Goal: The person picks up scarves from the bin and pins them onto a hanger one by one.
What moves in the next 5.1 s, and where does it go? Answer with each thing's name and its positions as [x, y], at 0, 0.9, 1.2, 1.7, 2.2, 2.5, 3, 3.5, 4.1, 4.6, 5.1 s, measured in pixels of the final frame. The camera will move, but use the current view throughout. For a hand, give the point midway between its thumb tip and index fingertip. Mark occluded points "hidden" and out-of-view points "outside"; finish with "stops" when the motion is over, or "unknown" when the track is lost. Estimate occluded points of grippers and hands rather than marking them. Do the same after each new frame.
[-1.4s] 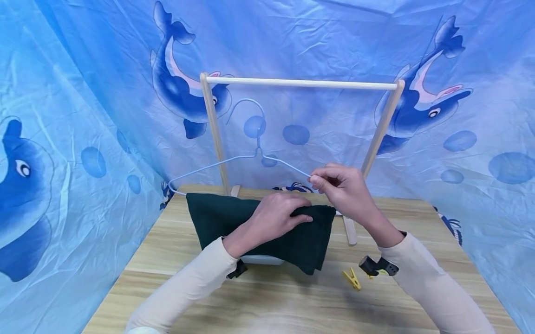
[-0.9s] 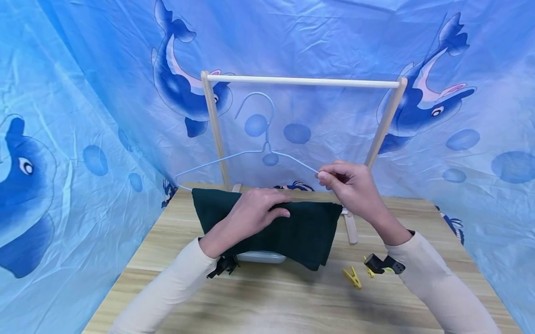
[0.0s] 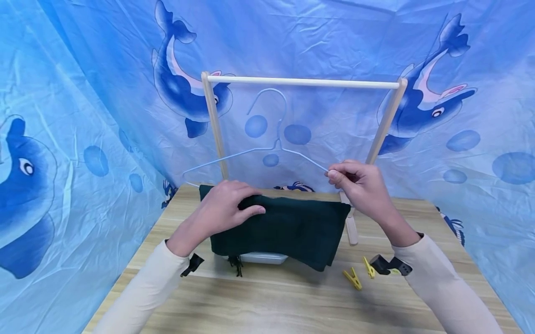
light blue wire hanger: [278, 148] [280, 155] [279, 156] [279, 157] [280, 155] [280, 155] [279, 154] [278, 153] [277, 154] [274, 157] [274, 159]
left hand: [257, 205] [233, 206] [234, 208] [234, 209] [219, 194] [205, 181] [206, 173] [208, 174] [205, 181] [201, 179] [199, 179]

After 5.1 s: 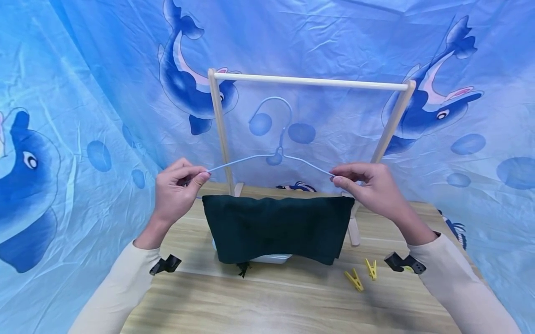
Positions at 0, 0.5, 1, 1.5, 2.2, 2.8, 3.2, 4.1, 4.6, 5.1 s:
light blue wire hanger: [279, 155] [275, 152] [274, 151] [274, 151] [273, 151] [273, 151] [272, 152] [274, 153] [272, 153] [268, 151]
yellow clothespin: [372, 270] [372, 270] [372, 270] [372, 270] [372, 270] [373, 266] [373, 266] [380, 242] [373, 229] [365, 210]
right hand: [331, 178] [356, 179] [374, 204] [371, 234] [366, 258] [365, 261] [363, 262] [370, 243] [367, 229] [363, 211]

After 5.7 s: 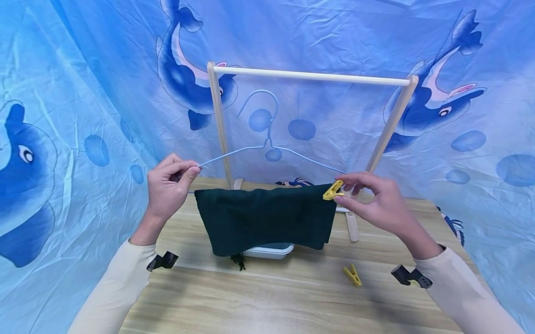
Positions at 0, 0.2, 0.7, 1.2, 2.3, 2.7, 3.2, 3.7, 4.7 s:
yellow clothespin: [334, 191] [317, 185] [273, 177] [241, 177] [209, 186] [209, 190] [206, 190] stops
right hand: [334, 191] [317, 185] [272, 175] [239, 176] [204, 182] [202, 187] [199, 186] [236, 179] [327, 209]

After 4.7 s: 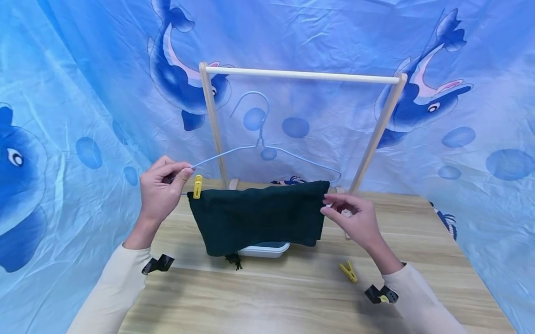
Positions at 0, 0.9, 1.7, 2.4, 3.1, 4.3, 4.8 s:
yellow clothespin: [349, 271] [349, 271] [347, 271] [349, 260] [356, 242] [358, 199] [351, 182]
right hand: [322, 204] [339, 249] [336, 266] [340, 263] [352, 246] [363, 203] [359, 187]

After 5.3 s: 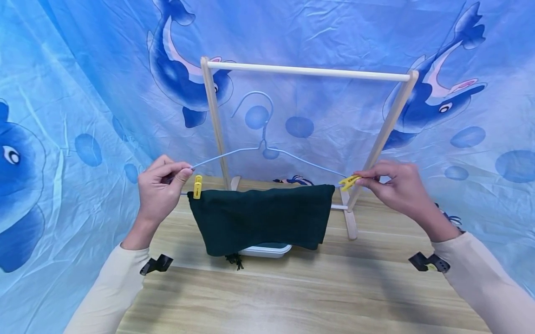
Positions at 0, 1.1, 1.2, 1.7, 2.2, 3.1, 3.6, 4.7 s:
light blue wire hanger: [263, 148] [269, 154] [267, 153] [264, 152] [265, 153] [264, 152] [263, 152] [275, 150]
dark green scarf: [262, 218] [261, 220] [261, 220] [260, 220] [261, 222] [262, 221] [261, 222] [272, 223]
yellow clothespin: [349, 183] [334, 189] [333, 188] [333, 185] [337, 189] [335, 190] [335, 191] [347, 192]
left hand: [185, 169] [187, 172] [186, 172] [185, 173] [186, 173] [187, 173] [186, 174] [197, 170]
right hand: [355, 181] [335, 185] [334, 186] [331, 184] [338, 171] [305, 166] [300, 168] [311, 169]

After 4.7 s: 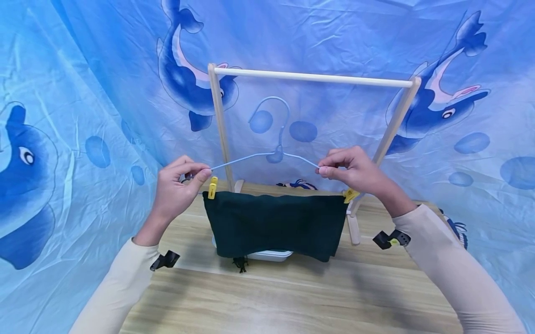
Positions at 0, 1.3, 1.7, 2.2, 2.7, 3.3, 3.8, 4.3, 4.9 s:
light blue wire hanger: [279, 153] [325, 124] [347, 113] [373, 98] [378, 85] [358, 89] [342, 100] [334, 113] [330, 120]
dark green scarf: [276, 225] [307, 207] [325, 204] [344, 193] [354, 182] [346, 175] [334, 175] [329, 181] [323, 186]
yellow clothespin: [212, 188] [247, 158] [263, 146] [285, 131] [295, 119] [292, 119] [286, 124] [284, 135] [280, 138]
yellow clothespin: [350, 195] [395, 186] [418, 184] [445, 177] [452, 165] [424, 157] [401, 161] [390, 169] [382, 176]
left hand: [203, 172] [195, 145] [203, 144] [217, 142] [221, 143] stops
right hand: [315, 172] [362, 150] [385, 142] [412, 128] [418, 114] [390, 111] [371, 119] [360, 132] [354, 140]

